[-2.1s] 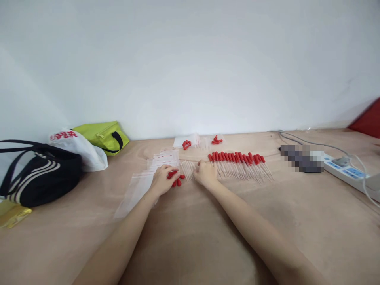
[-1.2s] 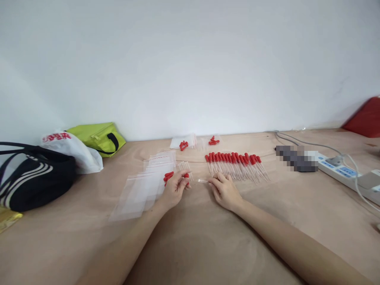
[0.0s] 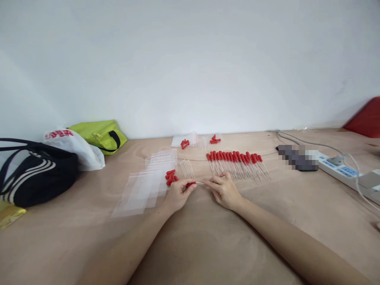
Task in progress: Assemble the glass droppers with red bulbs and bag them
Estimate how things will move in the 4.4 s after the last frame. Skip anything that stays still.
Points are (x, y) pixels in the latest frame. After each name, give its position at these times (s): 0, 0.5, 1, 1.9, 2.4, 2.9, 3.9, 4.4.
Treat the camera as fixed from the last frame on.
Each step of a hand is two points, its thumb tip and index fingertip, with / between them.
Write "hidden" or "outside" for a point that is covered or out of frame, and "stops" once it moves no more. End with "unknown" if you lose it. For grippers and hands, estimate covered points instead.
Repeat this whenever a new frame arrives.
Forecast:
red rubber bulb: (191, 184) (193, 189) (194, 188) (202, 159) (206, 157) stops
glass dropper tube: (201, 183) (203, 188) (202, 187) (208, 165) (208, 167) stops
red rubber bulb: hidden hidden hidden hidden (169, 171) (172, 167) (193, 182) (195, 187)
left hand: (195, 186)/(198, 184) (196, 190)/(201, 192) (197, 189)/(199, 189) (181, 174)/(180, 167) (171, 171)/(173, 171) (171, 169)/(172, 168) (195, 184)/(196, 184) (197, 187)/(198, 189)
right hand: (209, 187)/(202, 184) (213, 186)/(204, 186) (210, 188)/(205, 190) (209, 169)/(207, 168) (203, 164)/(204, 162) (189, 172)/(189, 170) (212, 185)/(206, 183) (213, 186)/(205, 187)

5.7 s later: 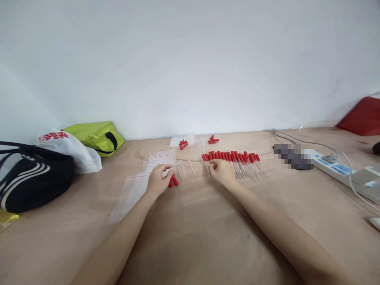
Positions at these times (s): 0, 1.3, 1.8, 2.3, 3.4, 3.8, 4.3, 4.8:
red rubber bulb: hidden (174, 170) (194, 184) (194, 183) (195, 191) (194, 182) (199, 158) (201, 158)
glass dropper tube: (192, 168) (198, 162) (204, 181) (202, 182) (201, 190) (202, 185) (201, 166) (204, 170)
left hand: (173, 171)/(173, 169) (173, 171)/(178, 171) (195, 186)/(195, 184) (197, 184)/(199, 184) (198, 191)/(199, 192) (192, 185)/(191, 175) (170, 177)/(166, 179) (170, 179)/(164, 178)
right hand: (210, 166)/(209, 166) (204, 172)/(201, 167) (212, 185)/(207, 182) (210, 187)/(203, 183) (206, 189)/(203, 192) (205, 185)/(204, 187) (203, 164)/(203, 164) (185, 171)/(186, 170)

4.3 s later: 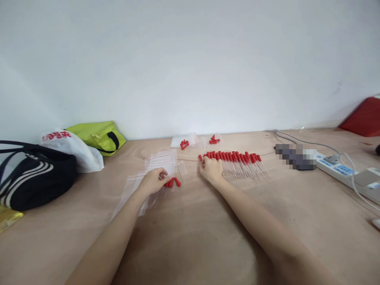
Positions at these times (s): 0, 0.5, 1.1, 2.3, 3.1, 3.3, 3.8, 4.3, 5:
red rubber bulb: (163, 176) (162, 177) (183, 175) (196, 187) (195, 191) (196, 192) (199, 159) (202, 157) (198, 162)
glass dropper tube: hidden (185, 168) (197, 165) (203, 187) (203, 189) (203, 190) (206, 164) hidden hidden
left hand: (171, 177)/(167, 178) (171, 178)/(165, 178) (184, 176)/(186, 175) (197, 188)/(199, 190) (198, 191)/(198, 193) (199, 191)/(199, 194) (172, 173)/(171, 174) (173, 179)/(171, 180) (173, 177)/(174, 173)
right hand: (204, 164)/(204, 164) (186, 171)/(187, 170) (203, 171)/(200, 171) (213, 186)/(205, 185) (210, 190)/(207, 192) (208, 190)/(207, 194) (207, 165)/(207, 169) (204, 163)/(206, 163) (185, 171)/(187, 167)

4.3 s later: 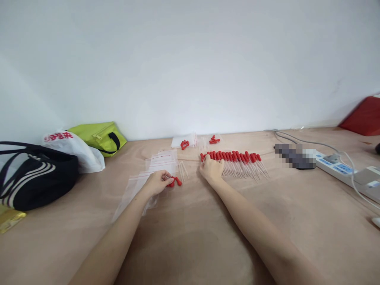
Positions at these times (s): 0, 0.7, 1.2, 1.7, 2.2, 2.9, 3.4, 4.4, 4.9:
red rubber bulb: (168, 178) (169, 175) (170, 169) (193, 183) (194, 184) (194, 184) (197, 191) (196, 193) (204, 157)
glass dropper tube: hidden (183, 167) (189, 160) (204, 179) (203, 181) (202, 184) (204, 189) (202, 192) (209, 164)
left hand: (174, 179)/(172, 180) (174, 177)/(174, 173) (172, 172)/(174, 167) (197, 185)/(196, 186) (197, 186)/(197, 186) (195, 185)/(197, 186) (199, 191)/(200, 193) (200, 192)/(199, 194) (176, 173)/(175, 171)
right hand: (204, 163)/(206, 162) (185, 171)/(188, 167) (194, 170)/(193, 165) (212, 182)/(208, 182) (210, 184)/(206, 183) (210, 185)/(202, 184) (211, 186)/(208, 189) (205, 192)/(204, 194) (207, 164)/(208, 161)

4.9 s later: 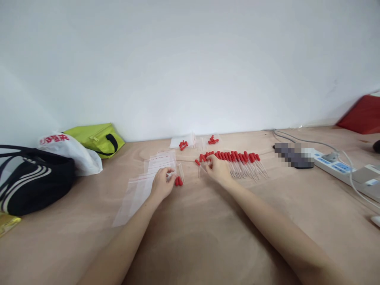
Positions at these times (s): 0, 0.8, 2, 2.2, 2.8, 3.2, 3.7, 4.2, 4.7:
red rubber bulb: (176, 182) (178, 179) (191, 182) (196, 186) (195, 186) (197, 192) (196, 195) (198, 192) (202, 158)
glass dropper tube: hidden (191, 165) (205, 179) (204, 179) (204, 186) (205, 190) (204, 193) (204, 191) (207, 163)
left hand: (175, 174)/(174, 173) (184, 183)/(180, 177) (190, 182)/(194, 180) (199, 188)/(199, 187) (198, 187)/(198, 188) (200, 192)/(201, 193) (200, 194)/(200, 196) (201, 193)/(201, 194) (189, 185)/(184, 179)
right hand: (206, 165)/(207, 161) (192, 166)/(193, 166) (212, 181)/(210, 182) (212, 183)/(209, 184) (211, 187)/(206, 186) (210, 189)/(209, 191) (208, 192)/(208, 195) (206, 191)/(206, 194) (207, 162)/(207, 162)

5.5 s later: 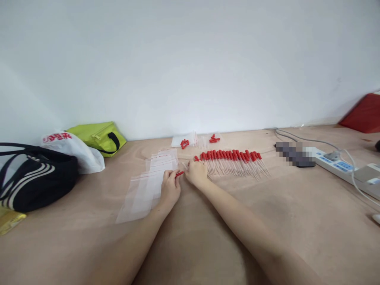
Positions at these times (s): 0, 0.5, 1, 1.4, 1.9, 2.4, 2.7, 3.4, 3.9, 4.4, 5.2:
red rubber bulb: (179, 174) (183, 178) (194, 182) (195, 182) (197, 187) (197, 189) (198, 190) (209, 156) (207, 155) hidden hidden
glass dropper tube: (185, 166) (197, 166) (205, 180) (204, 182) (204, 186) (205, 188) (204, 189) (215, 161) hidden hidden hidden
clear zip bag: (133, 199) (133, 199) (133, 199) (133, 199) (133, 199) (133, 199) (133, 199) (133, 199) (133, 199) (133, 199) (127, 204)
left hand: (178, 176)/(181, 172) (187, 179)/(186, 179) (197, 183)/(198, 182) (198, 183)/(199, 182) (199, 188)/(201, 188) (199, 190)/(198, 192) (200, 191)/(200, 193) (196, 186)/(192, 172) (200, 193)/(196, 176) (200, 203)/(199, 183) (150, 189)/(140, 190)
right hand: (187, 169)/(190, 167) (204, 173)/(200, 169) (212, 182)/(207, 181) (209, 183)/(203, 181) (209, 184)/(205, 186) (209, 187)/(204, 188) (206, 189)/(204, 191) (213, 162)/(212, 160) (207, 160)/(209, 156) (221, 202)/(215, 184) (224, 199)/(216, 188)

